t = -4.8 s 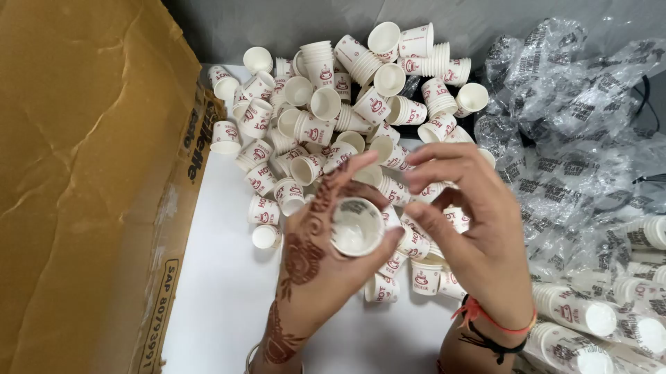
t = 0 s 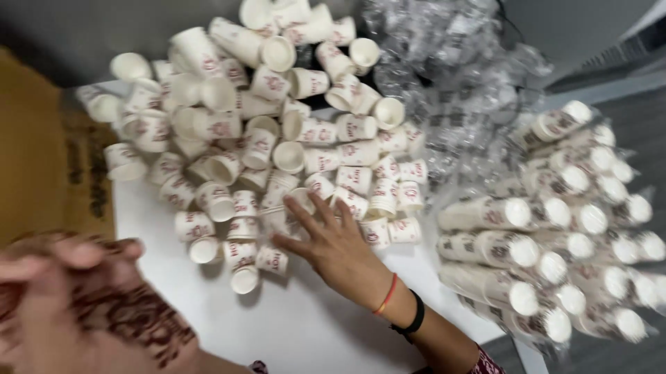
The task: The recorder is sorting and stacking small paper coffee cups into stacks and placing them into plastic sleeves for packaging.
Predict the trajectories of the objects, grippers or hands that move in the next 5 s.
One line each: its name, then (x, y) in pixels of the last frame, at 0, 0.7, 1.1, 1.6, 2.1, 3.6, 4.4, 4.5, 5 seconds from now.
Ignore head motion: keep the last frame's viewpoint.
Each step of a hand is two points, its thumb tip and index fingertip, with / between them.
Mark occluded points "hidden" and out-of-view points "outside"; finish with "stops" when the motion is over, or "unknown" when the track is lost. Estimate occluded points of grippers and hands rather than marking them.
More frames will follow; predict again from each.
tall stack of paper cups: hidden hidden hidden (263, 198) (205, 191) (235, 196) (234, 188) (233, 189) (168, 190)
short stack of paper cups: hidden hidden hidden hidden hidden (270, 159) (244, 160) (241, 175) hidden
right hand: (311, 270)/(269, 242) (300, 177)/(270, 176) (302, 193)/(267, 187) (300, 190)/(275, 184) (303, 143)/(295, 125) (294, 174)/(269, 153) (271, 170)/(271, 170) (267, 186)/(262, 182) (301, 189)/(301, 174)

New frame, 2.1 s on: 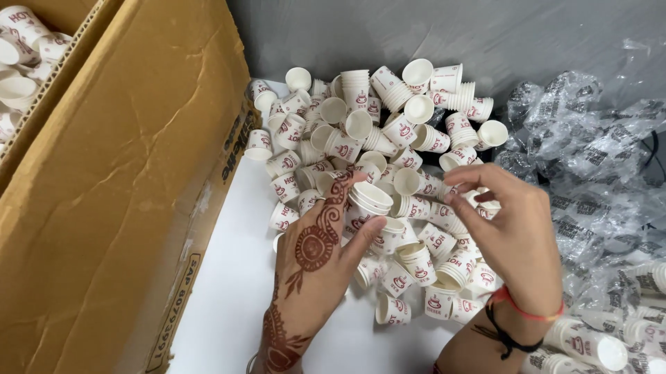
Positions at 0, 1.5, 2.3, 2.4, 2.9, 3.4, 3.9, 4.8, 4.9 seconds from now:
tall stack of paper cups: (364, 208) (362, 217) (371, 213) (373, 213) (334, 193) (365, 220) (382, 229) (363, 227) (359, 223)
short stack of paper cups: hidden hidden hidden hidden (392, 241) (411, 179) (394, 222) hidden hidden
left hand: (381, 219)/(361, 178) (372, 228)/(342, 206) (379, 237)/(365, 194) (384, 237)/(368, 186) (349, 208)/(324, 160) (392, 229)/(361, 193) (415, 244)/(386, 210) (389, 243)/(363, 197) (395, 234)/(362, 203)
right hand: (445, 204)/(446, 187) (401, 219)/(387, 192) (408, 213)/(404, 212) (400, 224)/(393, 218) (406, 235)/(410, 223) (425, 197)/(421, 169) (418, 234)/(401, 198) (386, 223)/(377, 213) (391, 216)/(384, 210)

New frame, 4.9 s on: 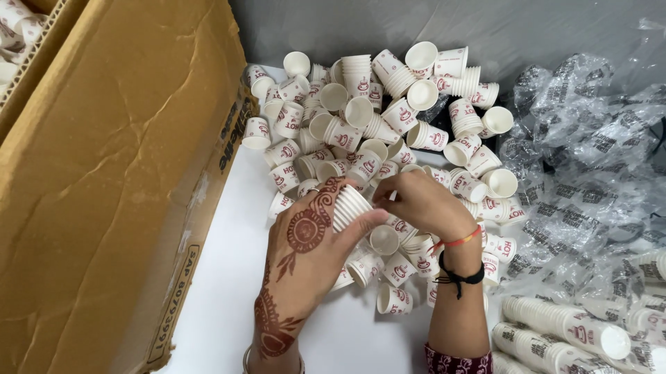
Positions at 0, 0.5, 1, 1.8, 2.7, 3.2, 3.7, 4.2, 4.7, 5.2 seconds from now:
tall stack of paper cups: (349, 210) (363, 215) (373, 204) (316, 190) (347, 206) (366, 235) (383, 236) (391, 226) (385, 238) (383, 237)
short stack of paper cups: (383, 206) (404, 186) hidden hidden hidden hidden hidden hidden hidden hidden
short stack of paper cups: hidden hidden hidden (457, 203) (459, 210) (458, 191) (430, 211) hidden hidden hidden
short stack of paper cups: hidden hidden hidden hidden (434, 255) (434, 255) (434, 255) (434, 255) (422, 255) (418, 264)
left hand: (385, 222)/(353, 190) (399, 226)/(364, 181) (403, 213)/(379, 182) (342, 191)/(310, 173) (373, 209)/(343, 198) (384, 253)/(368, 208) (407, 258)/(392, 197) (413, 245)/(398, 190) (398, 257)/(384, 216) (399, 256)/(376, 223)
right hand: (385, 205)/(379, 199) (432, 196)/(432, 160) (418, 194)/(408, 170) (339, 173)/(344, 128) (468, 209)/(479, 201) (469, 199)/(478, 184) (450, 219)/(448, 196) (458, 234)/(441, 211) (432, 269)/(426, 231) (432, 264)/(426, 251)

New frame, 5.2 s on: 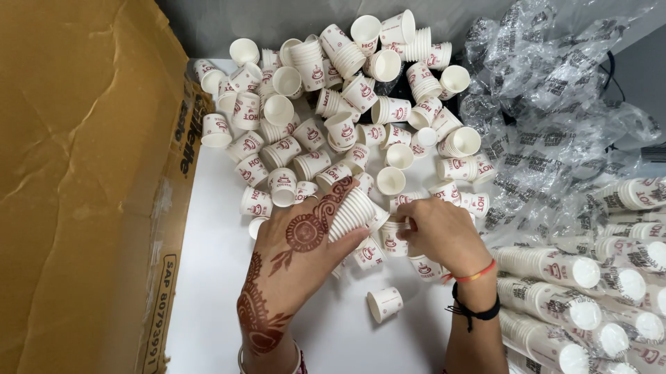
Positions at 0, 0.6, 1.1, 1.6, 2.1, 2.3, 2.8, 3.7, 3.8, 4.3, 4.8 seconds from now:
tall stack of paper cups: (349, 215) (371, 212) (345, 184) (359, 203) (369, 216) (368, 217) (368, 203) (377, 246) (364, 242) (314, 208) (305, 210)
clear printed plastic sleeve: hidden hidden hidden hidden hidden hidden hidden (445, 115) (412, 115) (378, 133) (356, 142)
white paper cup with red print: (384, 303) (384, 303) (391, 331) (457, 185) (419, 186) hidden hidden hidden hidden hidden hidden
short stack of paper cups: (394, 236) (391, 193) hidden hidden hidden hidden hidden hidden hidden hidden hidden
left hand: (366, 231)/(341, 202) (388, 242)/(377, 173) (365, 198)/(344, 142) (377, 224)/(363, 156) (389, 244)/(379, 163) (392, 237)/(383, 164) (390, 219)/(372, 161) (397, 274)/(411, 196) (385, 268)/(398, 188) (306, 199)/(315, 153) (292, 183)/(312, 154)
right hand: (407, 234)/(400, 222) (415, 206)/(416, 202) (404, 334)/(378, 293) (441, 209)/(442, 202) (447, 185)/(436, 217) (416, 199)/(412, 217) (492, 141)/(518, 134) (460, 161)/(491, 101) (433, 166)/(456, 109) (406, 149)/(409, 111) (372, 160)/(374, 141)

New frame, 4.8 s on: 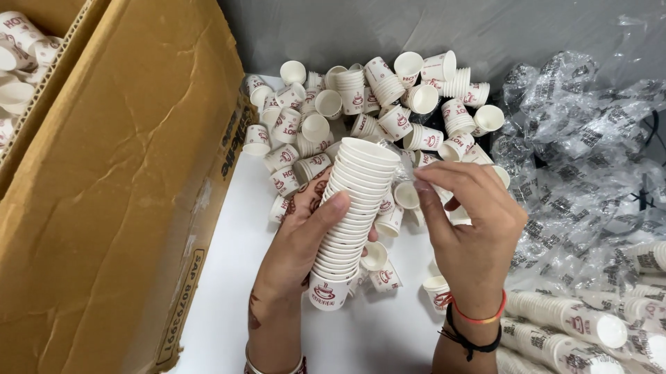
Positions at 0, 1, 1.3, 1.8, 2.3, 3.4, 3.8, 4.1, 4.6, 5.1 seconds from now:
tall stack of paper cups: (349, 223) (360, 226) (362, 225) (368, 216) (383, 197) (560, 180) (534, 186) (547, 180) (543, 182) (443, 181)
clear printed plastic sleeve: (404, 168) (415, 169) (412, 167) (387, 145) (364, 141) (358, 153) (366, 130) (369, 152) (357, 153) (361, 139)
left hand: (343, 197)/(359, 174) (359, 204)/(374, 185) (367, 203)/(374, 176) (368, 193)/(377, 167) (356, 179)/(371, 152) (395, 199)/(380, 158) (411, 216)/(378, 143) (355, 188)/(363, 144) (372, 192)/(368, 152) (392, 210)/(383, 145)
right hand: (416, 186)/(421, 169) (464, 169)/(469, 179) (433, 216)/(472, 169) (334, 300)/(414, 150) (361, 254)/(441, 137) (510, 201)/outside (455, 226)/(644, 216) (480, 212)/(659, 204) (477, 219)/(659, 214) (385, 211)/(531, 199)

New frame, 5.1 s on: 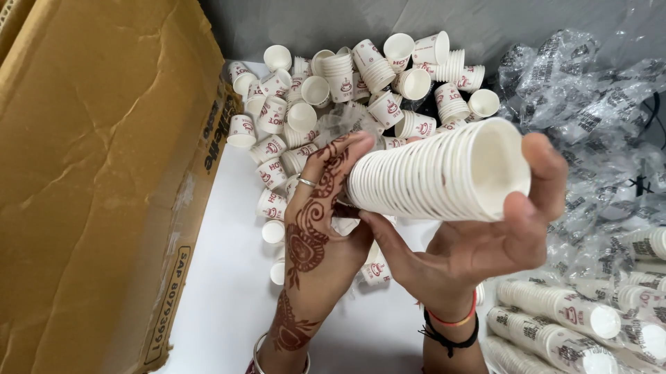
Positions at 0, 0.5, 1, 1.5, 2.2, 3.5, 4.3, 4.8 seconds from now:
tall stack of paper cups: (432, 177) (447, 182) (384, 163) (357, 183) (360, 178) (400, 229) (382, 271) (376, 198)
clear printed plastic sleeve: (346, 130) (334, 127) (337, 184) (355, 186) (360, 181) (419, 221) (382, 271) (386, 202)
left hand: (380, 205)/(368, 136) (379, 207)/(357, 131) (377, 202)/(363, 130) (370, 206)/(360, 134) (398, 233)/(425, 177) (427, 250)/(421, 204) (421, 247)/(404, 218) (289, 172)/(305, 198)
right hand: (372, 207)/(529, 201) (383, 205)/(570, 213) (376, 199)/(408, 166) (380, 211)/(362, 198) (386, 227)/(367, 199) (452, 188)/(458, 184) (386, 290)/(405, 235) (521, 287)/(506, 162)

